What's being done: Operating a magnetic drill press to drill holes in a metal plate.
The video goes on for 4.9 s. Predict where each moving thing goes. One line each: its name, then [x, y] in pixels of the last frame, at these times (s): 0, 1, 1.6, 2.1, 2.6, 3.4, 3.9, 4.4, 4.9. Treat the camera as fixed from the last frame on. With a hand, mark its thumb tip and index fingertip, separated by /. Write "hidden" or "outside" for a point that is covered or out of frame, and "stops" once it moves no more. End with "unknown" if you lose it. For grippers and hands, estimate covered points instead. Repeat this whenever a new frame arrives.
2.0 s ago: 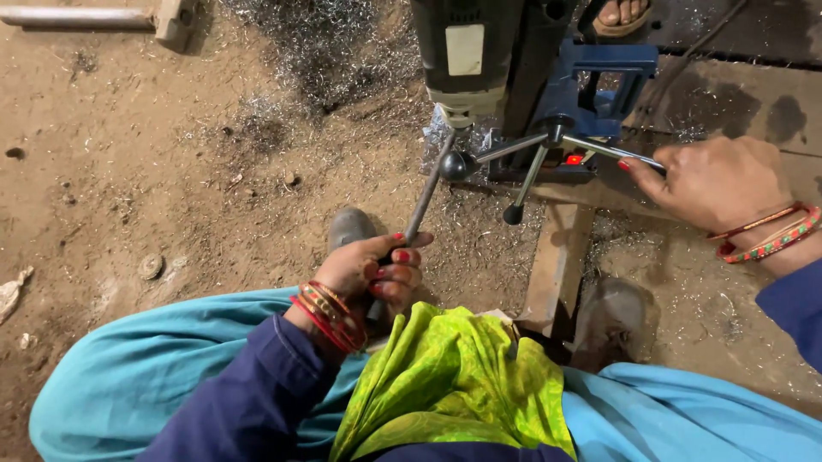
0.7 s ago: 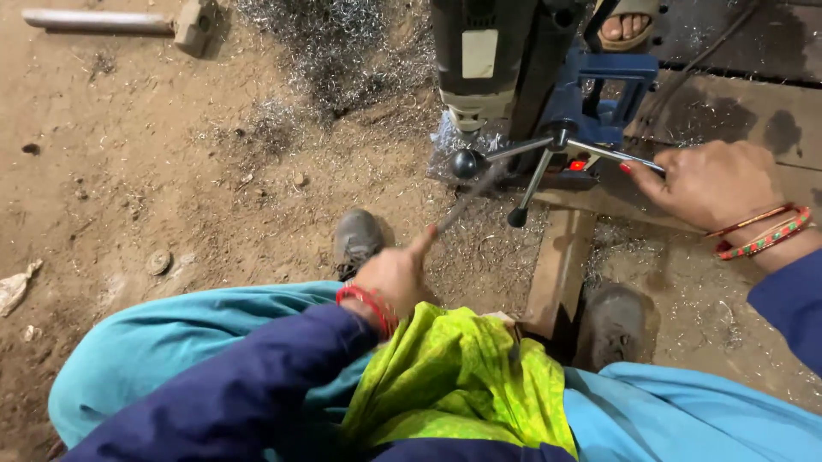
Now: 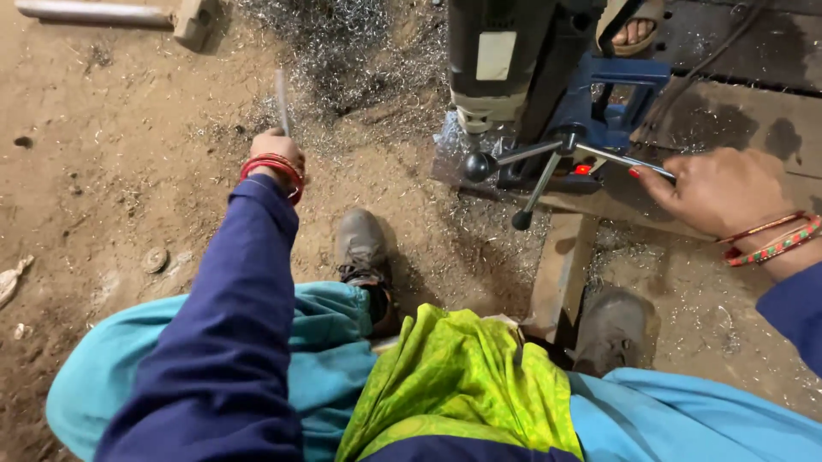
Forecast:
thin metal rod: [283, 118] [448, 255] [332, 168] [176, 124] [244, 113] [415, 164] [511, 206] [568, 308] hidden
blue and black magnetic drill press: [550, 80] [540, 80] [548, 75] [548, 76] [552, 75] [544, 78] [542, 77] [532, 79] [531, 81]
left hand: [293, 145]/[299, 134] [412, 303]/[432, 256] [331, 194]/[332, 185] [200, 134]/[204, 125] [233, 130]/[222, 144] [434, 180]/[434, 196] [558, 213]/[544, 215] [596, 301]/[607, 311] [371, 244]/[366, 248]
right hand: [643, 177]/[677, 183] [640, 172]/[679, 181] [642, 169]/[679, 177] [649, 166]/[687, 172] [645, 169]/[677, 173] [638, 168]/[674, 175] [640, 172]/[673, 179] [628, 170]/[661, 178] [632, 169]/[669, 176]

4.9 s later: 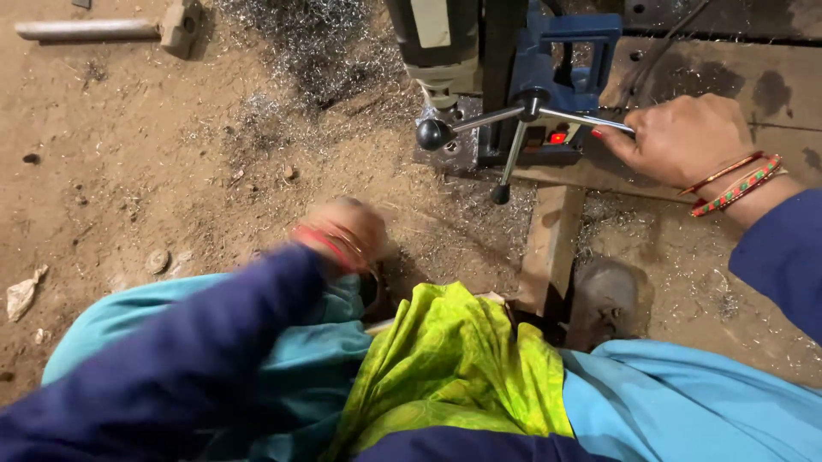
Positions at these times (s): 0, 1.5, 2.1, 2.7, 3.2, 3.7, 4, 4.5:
thin metal rod: hidden hidden hidden [368, 129] [413, 196] [257, 165] [436, 209] [463, 218]
blue and black magnetic drill press: [498, 56] [551, 51] [537, 55] [533, 55] [530, 56] [524, 63] [528, 59] [534, 58]
right hand: [604, 137]/[643, 141] [657, 142]/[693, 146] [645, 144]/[693, 149] [643, 146]/[683, 147] [638, 145]/[677, 148] [632, 149]/[671, 154] [638, 150]/[684, 156] [643, 152]/[683, 156]

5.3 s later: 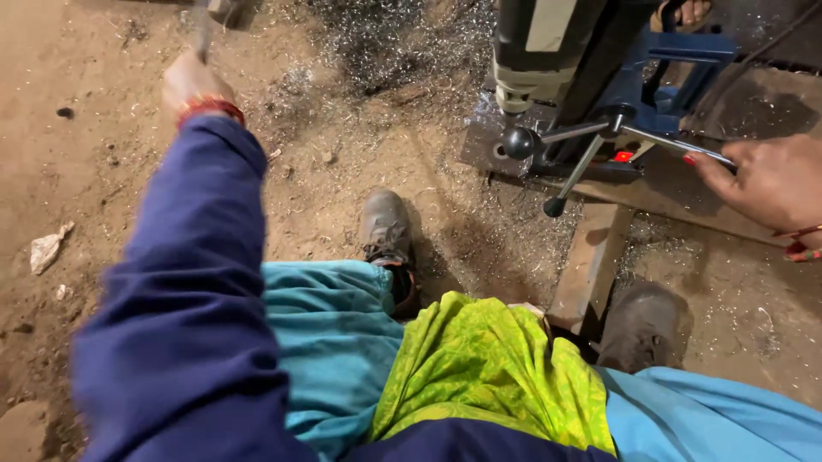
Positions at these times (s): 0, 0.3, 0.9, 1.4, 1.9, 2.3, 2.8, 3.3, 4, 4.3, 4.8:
thin metal rod: [200, 38] [269, 145] [333, 110] [467, 184] [439, 166] [445, 180] [445, 150] [460, 195] [474, 195] stops
blue and black magnetic drill press: [596, 64] [597, 64] [588, 64] [578, 62] [566, 67] [567, 65] [572, 67] [576, 68] [566, 71] [567, 69] [562, 64]
left hand: [199, 65]/[198, 60] [237, 115]/[229, 112] [318, 130]/[329, 132] [446, 200]/[453, 195] [443, 187]/[446, 189] [433, 186]/[434, 190] [441, 178]/[446, 177] [448, 228]/[442, 226] [453, 196]/[444, 187] [402, 79]/[410, 83] [615, 218]/[607, 168]
right hand: [699, 167]/[738, 173] [698, 167]/[739, 174] [692, 164]/[734, 169] [681, 155]/[726, 165] [669, 153]/[717, 160] [669, 155]/[717, 166] [675, 158]/[719, 166] [676, 160]/[720, 169] [677, 169]/[719, 176] [670, 168]/[704, 174] [665, 168]/[703, 177]

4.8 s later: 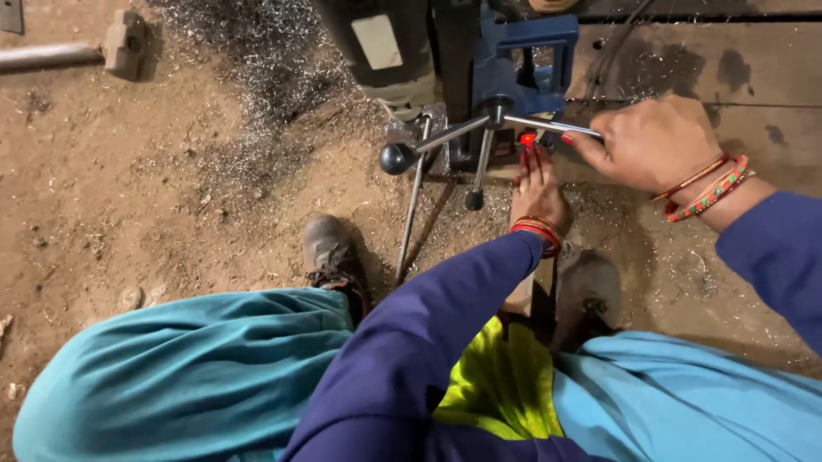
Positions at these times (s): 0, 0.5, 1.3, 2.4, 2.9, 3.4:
blue and black magnetic drill press: [456, 62] [447, 59] [452, 39] [673, 61] [697, 69] [719, 71]
left hand: [554, 193]/[534, 147] [557, 183]/[540, 167] [344, 2]/outside unknown
right hand: [573, 142]/[611, 143] [567, 146]/[603, 147] [585, 135]/[599, 136] [814, 163]/outside outside outside

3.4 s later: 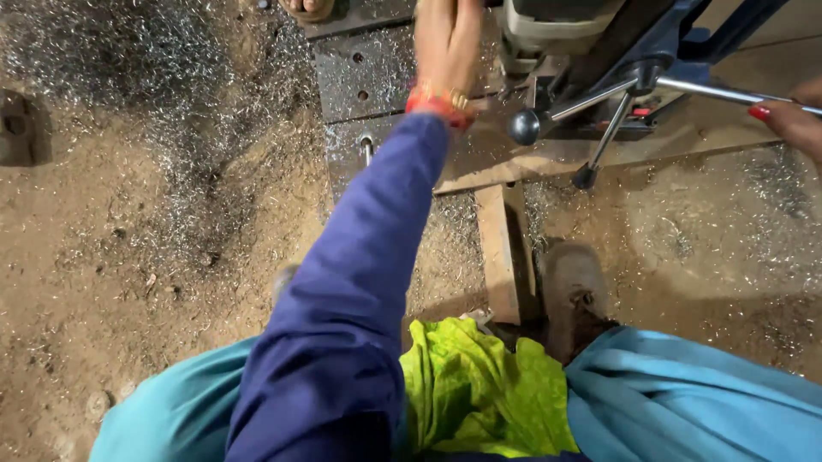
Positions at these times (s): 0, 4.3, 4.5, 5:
blue and black magnetic drill press: [616, 41] [633, 65] [626, 40] [638, 40]
right hand: [746, 110]/[748, 119] [691, 63]/[712, 56] [658, 90]/[696, 64] [741, 110]/[756, 129]

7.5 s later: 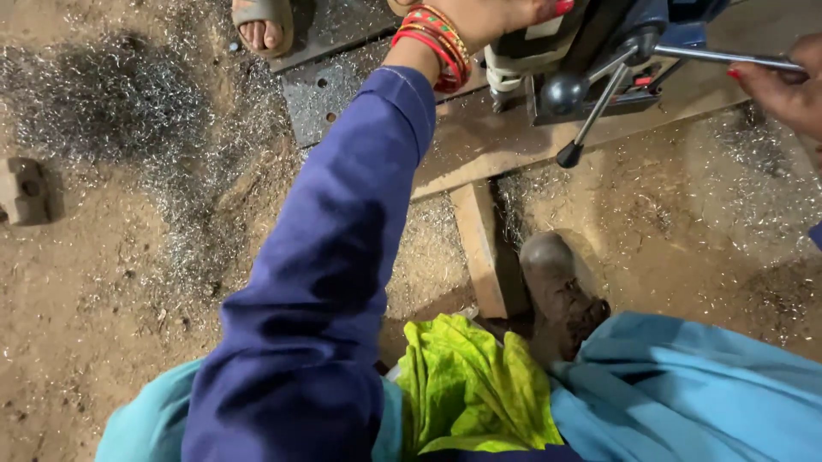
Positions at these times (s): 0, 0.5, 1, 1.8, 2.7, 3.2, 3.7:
blue and black magnetic drill press: [591, 41] [578, 42] [566, 42] [578, 40] [583, 31] [581, 15] [602, 9]

